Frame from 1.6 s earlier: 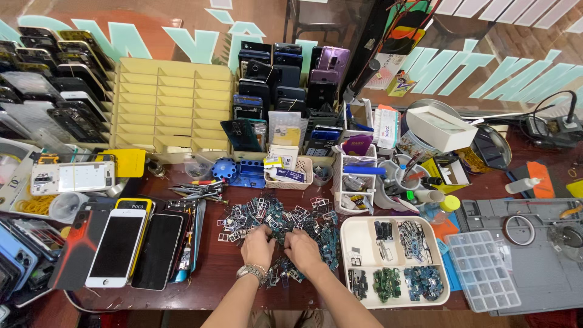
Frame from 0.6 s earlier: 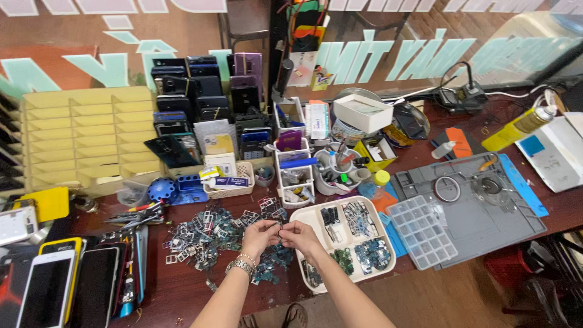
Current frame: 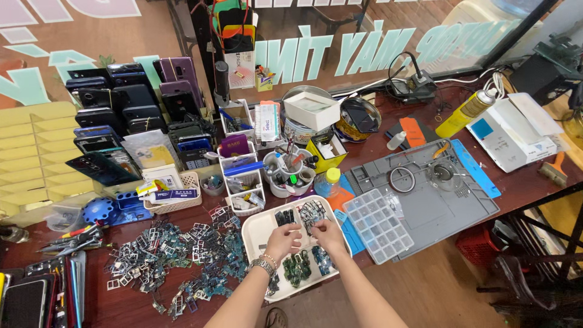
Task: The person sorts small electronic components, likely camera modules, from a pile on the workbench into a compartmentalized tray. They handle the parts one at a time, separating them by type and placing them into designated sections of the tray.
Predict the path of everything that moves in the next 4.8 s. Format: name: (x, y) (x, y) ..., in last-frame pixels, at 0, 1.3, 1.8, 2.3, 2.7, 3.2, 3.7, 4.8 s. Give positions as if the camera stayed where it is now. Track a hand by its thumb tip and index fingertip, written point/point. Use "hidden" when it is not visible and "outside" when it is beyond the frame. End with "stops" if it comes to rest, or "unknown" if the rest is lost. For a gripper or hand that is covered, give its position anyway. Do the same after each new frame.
silver SIM card tray: hidden hidden hidden (219, 241) (220, 243) (221, 242) (236, 241) (233, 236)
left hand: (297, 233)/(300, 228) (202, 254)/(202, 251) (206, 253)/(206, 251) (201, 255)/(199, 252) (206, 259)/(206, 258) (207, 248)/(209, 244) (214, 260)/(209, 260) (227, 236)/(229, 233)
right hand: (313, 230)/(314, 229) (228, 256)/(229, 243) (230, 243)/(230, 236) (228, 242)/(227, 233) (231, 250)/(227, 246) (225, 244)/(226, 245) (240, 243)/(241, 244) (238, 236)/(238, 237)

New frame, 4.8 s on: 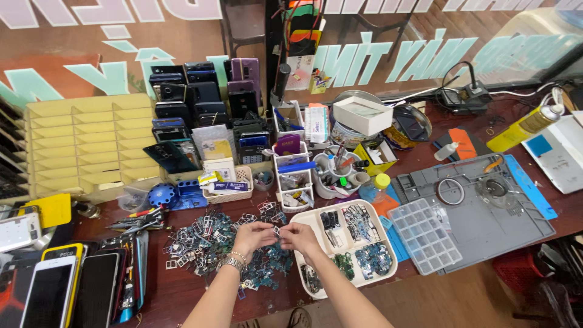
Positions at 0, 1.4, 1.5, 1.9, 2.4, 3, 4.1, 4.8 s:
small blue circuit board: hidden hidden hidden hidden (262, 240) (265, 236) (275, 231) (347, 246)
left hand: (271, 231)/(272, 228) (266, 225)/(268, 226) (251, 230)/(250, 230) (241, 236)/(242, 234) (259, 246)/(252, 247) (263, 237)/(262, 239) (270, 237)/(270, 235) (344, 252)/(339, 254)
right hand: (282, 232)/(281, 233) (294, 227)/(293, 226) (284, 234)/(283, 232) (271, 242)/(271, 233) (271, 239)/(272, 233) (270, 241)/(271, 239) (282, 232)/(281, 232) (357, 246)/(355, 247)

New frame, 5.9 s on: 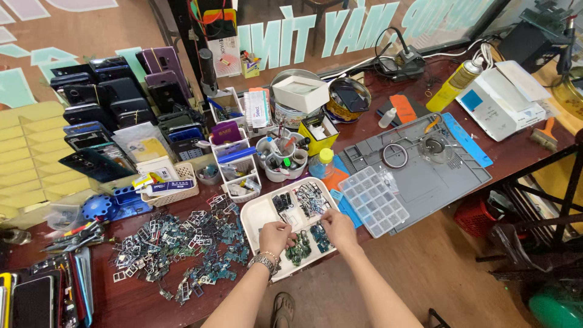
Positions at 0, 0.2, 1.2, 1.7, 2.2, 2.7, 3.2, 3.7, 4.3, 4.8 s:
metal SIM card tray: hidden hidden hidden hidden hidden hidden hidden (212, 226) (259, 205) (291, 199)
left hand: (291, 226)/(293, 228) (303, 239)/(306, 238) (301, 233)/(302, 235) (299, 230)/(301, 235) (244, 222)/(250, 222) (196, 242)/(193, 238) (199, 249)/(196, 245) (210, 221)/(209, 220) (258, 206)/(255, 202) (291, 205)/(288, 202)
right hand: (324, 223)/(324, 221) (329, 239)/(331, 233) (312, 233)/(310, 231) (319, 224)/(320, 221) (257, 225)/(258, 221) (219, 238)/(219, 230) (216, 245)/(219, 237) (214, 221)/(215, 219) (261, 203)/(261, 202) (297, 204)/(295, 205)

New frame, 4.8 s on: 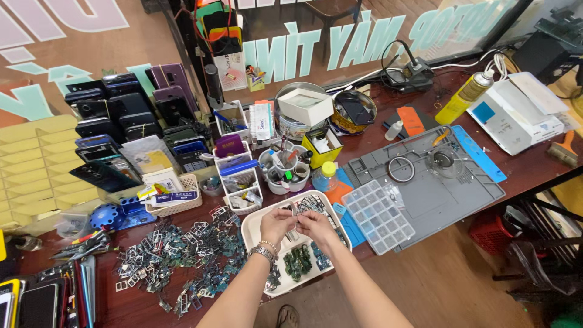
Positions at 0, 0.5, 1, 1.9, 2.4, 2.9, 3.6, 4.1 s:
metal SIM card tray: (295, 212) (317, 213) hidden hidden hidden hidden hidden hidden
small teal circuit board: hidden hidden hidden hidden hidden (241, 238) (238, 241) (284, 238)
left hand: (295, 218)/(292, 215) (307, 224)/(309, 217) (271, 222)/(277, 220) (209, 251)/(213, 248) (220, 256)/(222, 252) (230, 261)/(224, 261) (235, 250)/(234, 246) (279, 240)/(279, 241)
right hand: (300, 217)/(299, 219) (321, 212)/(324, 206) (279, 217)/(279, 214) (240, 251)/(236, 244) (230, 256)/(228, 243) (241, 246)/(246, 233) (243, 241)/(247, 238) (290, 237)/(292, 236)

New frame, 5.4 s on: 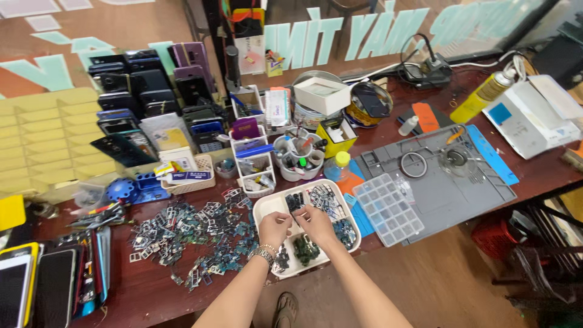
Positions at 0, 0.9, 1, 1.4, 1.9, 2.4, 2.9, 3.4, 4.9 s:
dark SIM card tray: hidden hidden hidden (220, 212) (221, 215) (258, 206) (318, 213) (325, 207) hidden
left hand: (290, 218)/(290, 219) (203, 223)/(202, 218) (202, 222)/(202, 217) (207, 223)/(204, 217) (209, 213)/(207, 213) (255, 211)/(257, 210) (310, 215)/(310, 214) (312, 210)/(310, 205) (219, 229)/(220, 229)
right hand: (298, 218)/(298, 215) (218, 218)/(222, 211) (213, 216)/(221, 210) (222, 221)/(229, 217) (225, 217)/(228, 218) (262, 210)/(262, 211) (323, 213)/(324, 214) (330, 209)/(333, 203) (231, 233)/(233, 223)

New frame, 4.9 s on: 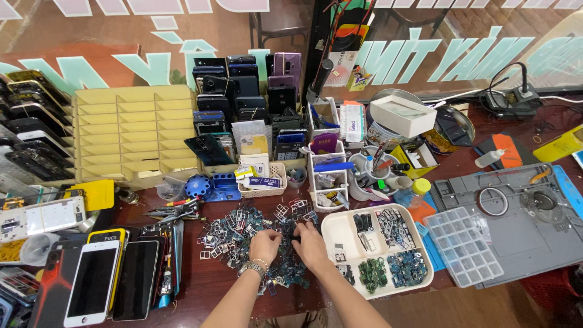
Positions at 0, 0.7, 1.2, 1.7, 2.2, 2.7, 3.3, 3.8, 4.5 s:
thin metal SIM card tray: hidden (307, 227) (321, 227) (375, 237) (394, 231) hidden hidden hidden hidden
left hand: (279, 236)/(279, 236) (302, 226)/(303, 224) (317, 226)/(316, 224) (371, 234)/(368, 233) (380, 232)/(379, 232) (350, 222)/(350, 222) (282, 225)/(282, 224) (284, 240)/(285, 240) (286, 256)/(282, 245)
right hand: (294, 243)/(298, 233) (314, 225)/(313, 225) (333, 225)/(330, 225) (381, 237)/(380, 236) (398, 232)/(400, 231) (359, 221)/(359, 220) (315, 229)/(309, 230) (306, 254)/(306, 248) (323, 266)/(320, 254)

